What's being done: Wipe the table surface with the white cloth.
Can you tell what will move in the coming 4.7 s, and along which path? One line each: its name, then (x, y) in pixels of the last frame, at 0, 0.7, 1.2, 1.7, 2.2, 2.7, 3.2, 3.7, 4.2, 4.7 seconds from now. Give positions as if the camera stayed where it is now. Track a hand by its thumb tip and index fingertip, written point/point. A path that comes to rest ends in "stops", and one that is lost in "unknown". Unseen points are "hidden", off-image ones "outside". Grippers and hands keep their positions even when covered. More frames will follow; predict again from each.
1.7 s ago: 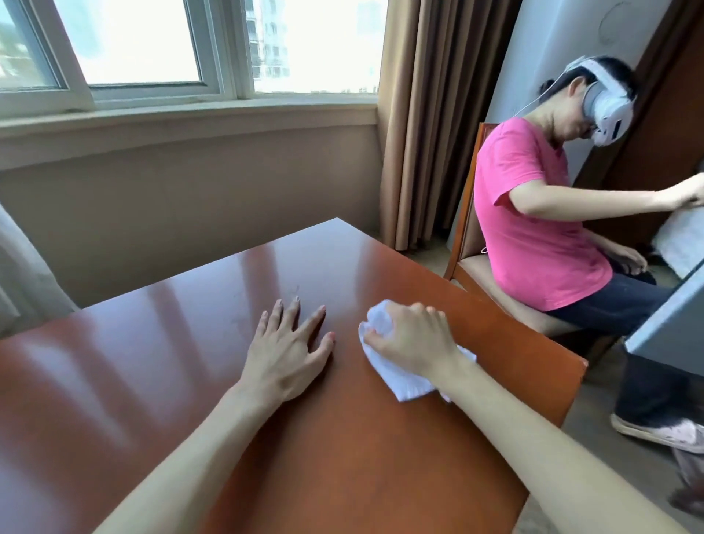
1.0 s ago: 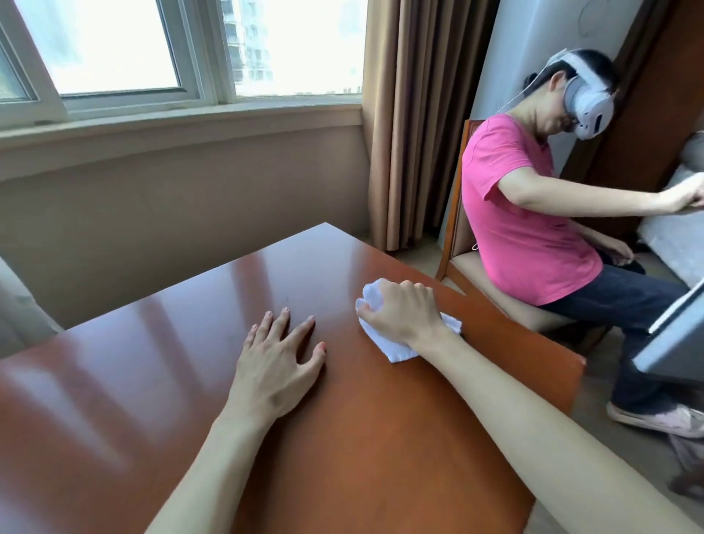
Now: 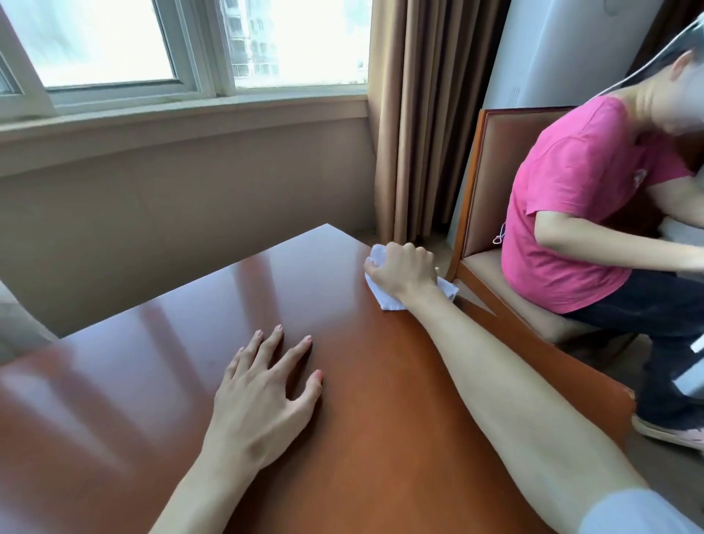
white cloth: (400, 282) (401, 313) (402, 298) outside (477, 499) (475, 485) outside (488, 505) (457, 321) (458, 360)
left hand: (318, 370)/(310, 331) (316, 374)/(308, 334) (318, 371)/(309, 332) (359, 454)/(354, 400) (356, 487)/(349, 419) (355, 489)/(348, 421) (355, 491)/(348, 422) (362, 467)/(352, 406) (372, 398)/(359, 345) (369, 391)/(358, 345)
right hand: (370, 261)/(391, 264) (365, 286)/(389, 295) (367, 275)/(389, 280) (414, 505)/(443, 477) (414, 459)/(443, 442) (409, 441)/(442, 430) (420, 525)/(462, 513) (425, 469)/(444, 437) (426, 290)/(450, 299) (417, 325)/(444, 328)

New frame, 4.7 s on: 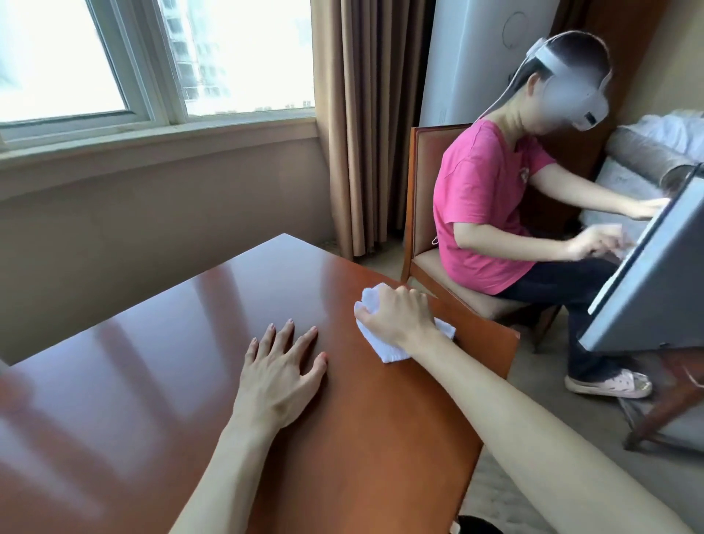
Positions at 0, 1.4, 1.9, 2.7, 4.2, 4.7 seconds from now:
white cloth: (395, 328) (401, 399) (396, 287) (429, 344) (448, 337) (498, 338)
left hand: (322, 355)/(313, 324) (320, 356)/(313, 326) (318, 352)/(313, 323) (347, 361)/(338, 327) stops
right hand: (360, 304)/(383, 305) (359, 373)/(389, 371) (373, 266)/(393, 272) (391, 318)/(414, 316) (411, 312)/(432, 315) (468, 307)/(492, 317)

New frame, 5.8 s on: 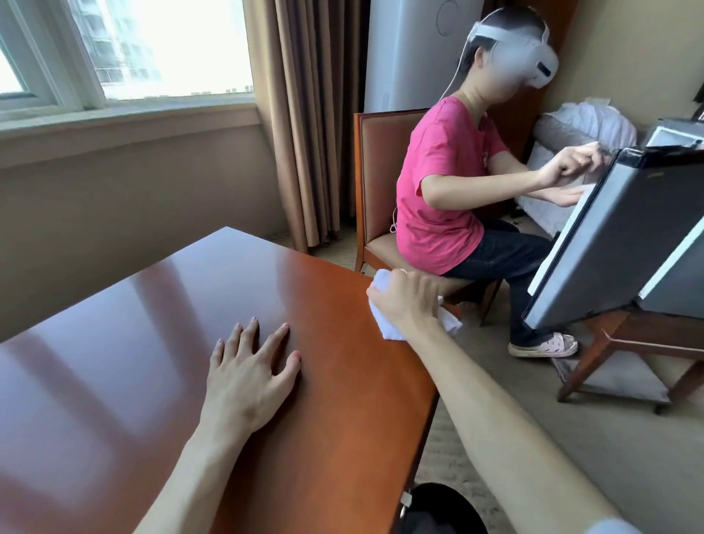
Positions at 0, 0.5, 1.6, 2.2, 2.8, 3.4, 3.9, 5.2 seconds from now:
white cloth: (404, 308) (357, 271) (356, 273) (325, 343) (308, 261) (406, 329) (375, 349) (304, 353)
left hand: (295, 351)/(286, 319) (292, 351)/(283, 316) (294, 349)/(284, 315) (249, 336)/(242, 310) (249, 340)/(230, 313) (279, 403)/(267, 363) (275, 401)/(259, 352) (199, 380)/(191, 346)
right hand: (373, 286)/(392, 290) (332, 256)/(352, 261) (327, 257)/(348, 259) (277, 335)/(297, 321) (281, 246)/(301, 252) (371, 304)/(396, 306) (331, 331)/(352, 324) (258, 338)/(279, 337)

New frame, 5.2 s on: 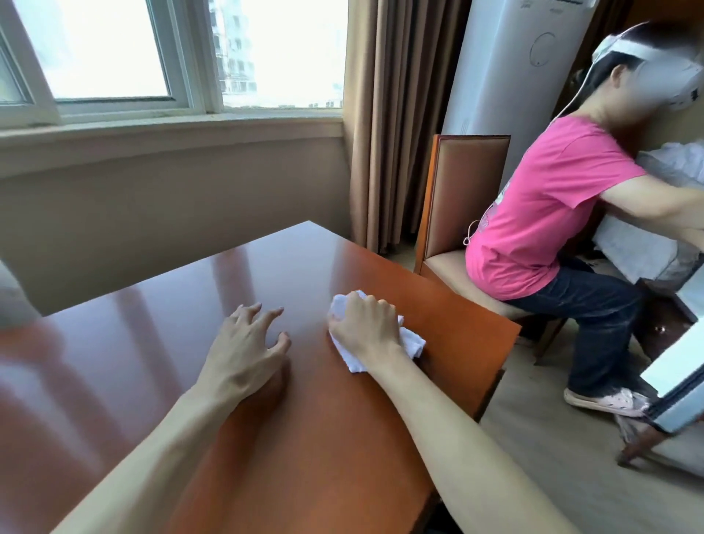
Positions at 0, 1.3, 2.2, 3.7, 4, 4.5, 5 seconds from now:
white cloth: (368, 334) (328, 315) (278, 378) (267, 312) (307, 309) (321, 238) (260, 332)
left hand: (285, 334)/(280, 308) (263, 320)/(257, 294) (221, 305)/(225, 286) (166, 314)/(150, 297) stops
right hand: (333, 312)/(349, 316) (289, 300)/(309, 297) (222, 375)/(241, 360) (223, 303)/(242, 300) (265, 301)/(280, 292) (297, 227)/(312, 230) (212, 329)/(230, 318)

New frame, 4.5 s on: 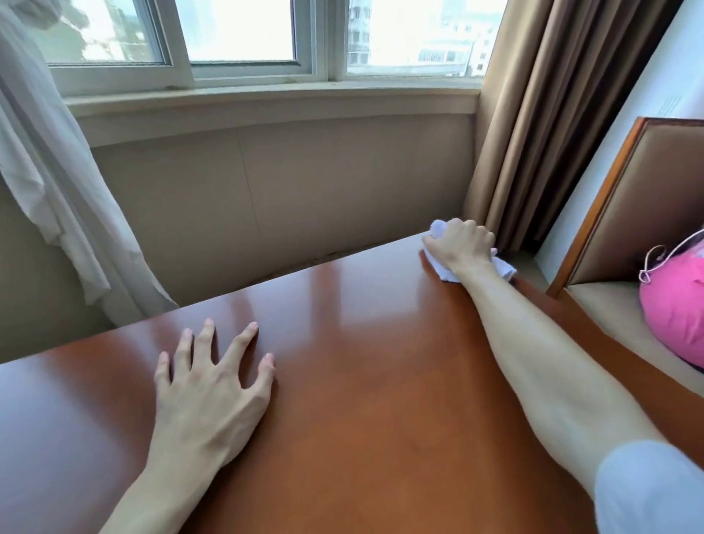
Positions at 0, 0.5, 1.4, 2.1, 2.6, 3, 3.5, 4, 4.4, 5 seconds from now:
white cloth: (462, 257) (390, 419) outside outside outside (690, 384) outside outside (266, 341) outside
left hand: (265, 359)/(249, 322) (264, 359)/(250, 322) (266, 504)/(299, 441) outside outside outside/(563, 479) outside/(475, 516) outside outside outside
right hand: (433, 237)/(451, 242) (325, 405)/(348, 381) outside/(310, 493) outside outside (654, 346)/(677, 356) outside outside (213, 324)/(248, 326) outside

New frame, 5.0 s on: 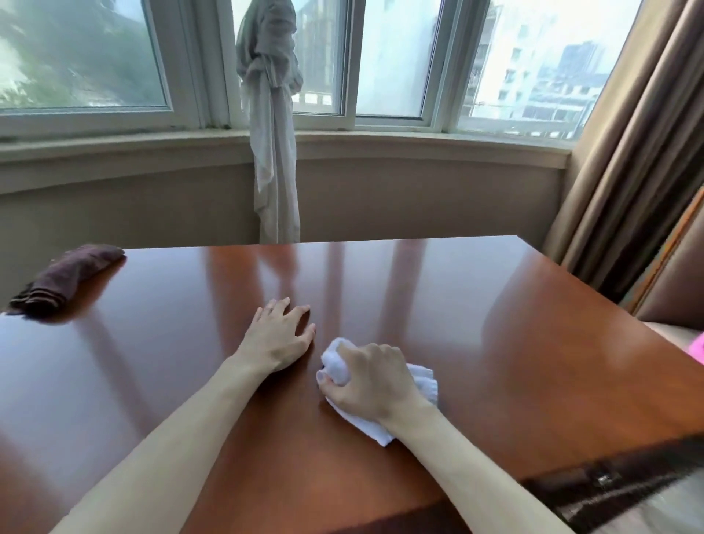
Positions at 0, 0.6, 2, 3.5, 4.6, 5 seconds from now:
white cloth: (375, 391) (289, 376) (216, 498) (153, 424) (168, 256) (150, 258)
left hand: (312, 326)/(307, 306) (205, 364)/(203, 335) (187, 391)/(203, 375) (131, 460)/(149, 414) (154, 262)/(163, 249) (100, 283)/(77, 259)
right hand: (324, 374)/(351, 371) (234, 369)/(256, 357) (162, 514)/(195, 455) (153, 452)/(152, 403) (177, 259)/(178, 248) (130, 260)/(129, 243)

